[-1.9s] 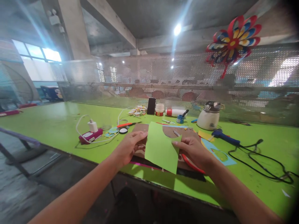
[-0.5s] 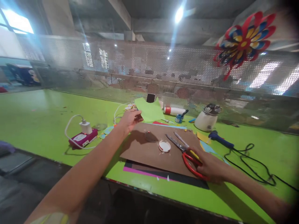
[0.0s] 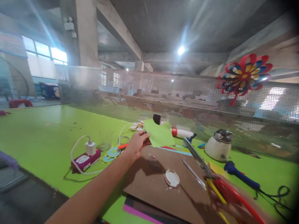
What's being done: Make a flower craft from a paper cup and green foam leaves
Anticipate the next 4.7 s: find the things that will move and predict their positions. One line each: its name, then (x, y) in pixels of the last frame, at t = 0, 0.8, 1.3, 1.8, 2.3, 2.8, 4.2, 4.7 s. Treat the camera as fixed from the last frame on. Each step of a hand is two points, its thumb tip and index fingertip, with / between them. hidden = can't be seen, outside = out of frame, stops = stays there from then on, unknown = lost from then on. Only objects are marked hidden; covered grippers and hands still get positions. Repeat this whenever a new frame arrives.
green foam sheet: (158, 133) (161, 131) (166, 135) (166, 136) (166, 136) (166, 137) (172, 146) (175, 150)
scissors with red and yellow handles: (193, 187) (181, 178) (182, 179) (181, 181) (182, 181) (182, 182) (182, 180) (184, 180)
left hand: (153, 134)/(151, 134) (152, 133)/(151, 133) (155, 137)/(154, 137) (155, 137)/(154, 138) (156, 138)/(155, 139) (156, 138)/(155, 138) (165, 145)/(163, 146) (169, 147)/(167, 147)

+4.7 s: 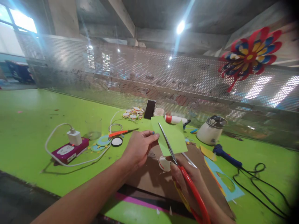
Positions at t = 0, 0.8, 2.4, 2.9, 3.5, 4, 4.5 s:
green foam sheet: (170, 136) (173, 141) (177, 150) (177, 150) (209, 151) outside (138, 219)
narrow green foam strip: hidden hidden (149, 130) (148, 131) (130, 138) (128, 142) (139, 128)
scissors with red and yellow handles: (180, 168) (181, 166) hidden (207, 173) (219, 183) stops
large brown foam sheet: (163, 174) (163, 174) (163, 174) (163, 174) (163, 174) (175, 176) (178, 172)
left hand: (164, 135)/(162, 135) (170, 139)/(167, 139) (151, 134)/(152, 131) (151, 136)/(150, 133) (131, 144)/(131, 137) (131, 149)/(130, 146) (143, 137)/(142, 131)

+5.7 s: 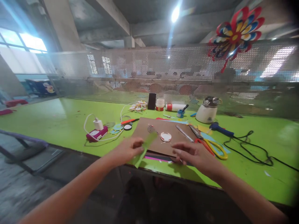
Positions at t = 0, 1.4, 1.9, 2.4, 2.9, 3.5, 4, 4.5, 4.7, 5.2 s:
narrow green foam strip: (145, 148) (169, 127) (169, 126) (167, 128) (171, 131) (171, 131) (170, 132) (172, 132) (173, 131) (175, 127)
left hand: (145, 150)/(145, 150) (170, 127)/(167, 126) (168, 126)/(170, 126) (167, 122)/(167, 128) (173, 130)/(172, 139) (172, 134)/(172, 138) (173, 129)/(174, 138) (173, 133)/(173, 141) (173, 132)/(173, 141) (174, 130)/(171, 139)
right hand: (174, 152)/(170, 148) (177, 127)/(176, 125) (179, 126)/(179, 125) (179, 128)/(179, 127) (177, 130)/(177, 130) (178, 129)/(178, 129) (178, 130)/(178, 130) (178, 131)/(178, 130) (180, 130)/(177, 127) (173, 127)/(173, 125)

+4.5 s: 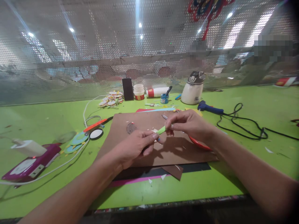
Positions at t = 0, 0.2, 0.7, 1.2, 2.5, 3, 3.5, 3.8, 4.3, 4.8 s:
narrow green foam strip: (159, 133) (160, 130) (162, 125) (165, 125) (161, 124) (166, 125) (166, 124) (167, 124) (163, 129) (163, 131)
left hand: (160, 133)/(163, 145) (160, 132)/(162, 145) (162, 130)/(159, 146) (163, 132)/(161, 152) (163, 131)/(165, 139) (164, 135)/(167, 143) (161, 138)/(168, 145) (161, 138)/(168, 147) (164, 135)/(161, 141) (163, 140)/(156, 145)
right hand: (168, 128)/(167, 129) (170, 127)/(165, 123) (159, 126)/(159, 122) (159, 128)/(159, 112) (160, 122)/(161, 127) (163, 121)/(166, 125) (165, 119)/(168, 124) (167, 116)/(171, 121) (163, 120)/(168, 126) (166, 118)/(172, 124)

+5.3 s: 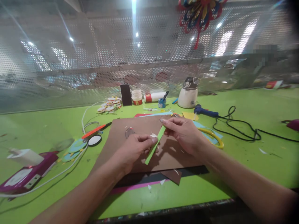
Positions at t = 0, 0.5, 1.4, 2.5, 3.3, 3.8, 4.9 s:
narrow green foam strip: (156, 142) (158, 142) (163, 133) (158, 133) (143, 123) (139, 124) (124, 113)
scissors with red and yellow handles: (202, 131) (202, 131) (202, 131) (202, 131) (202, 131) (202, 131) (188, 131)
left hand: (162, 140)/(160, 145) (164, 145)/(159, 149) (155, 145)/(155, 150) (154, 141)/(150, 144) (150, 127)/(152, 137) (146, 125)/(145, 135) (137, 119)/(132, 122)
right hand: (162, 120)/(165, 128) (155, 134)/(161, 138) (164, 119)/(166, 126) (162, 125)/(165, 131) (161, 134)/(154, 130) (156, 129)/(154, 137) (180, 127)/(182, 131)

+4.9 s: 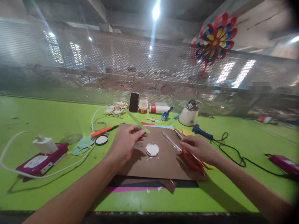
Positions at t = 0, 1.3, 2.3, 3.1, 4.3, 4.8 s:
narrow green foam strip: (138, 123) (131, 113) (137, 108) (137, 111) stops
scissors with red and yellow handles: (188, 148) hidden (167, 146) (165, 146) stops
left hand: (149, 130)/(143, 132) (138, 119)/(138, 119) (150, 115)/(148, 116) (150, 119)/(148, 120) stops

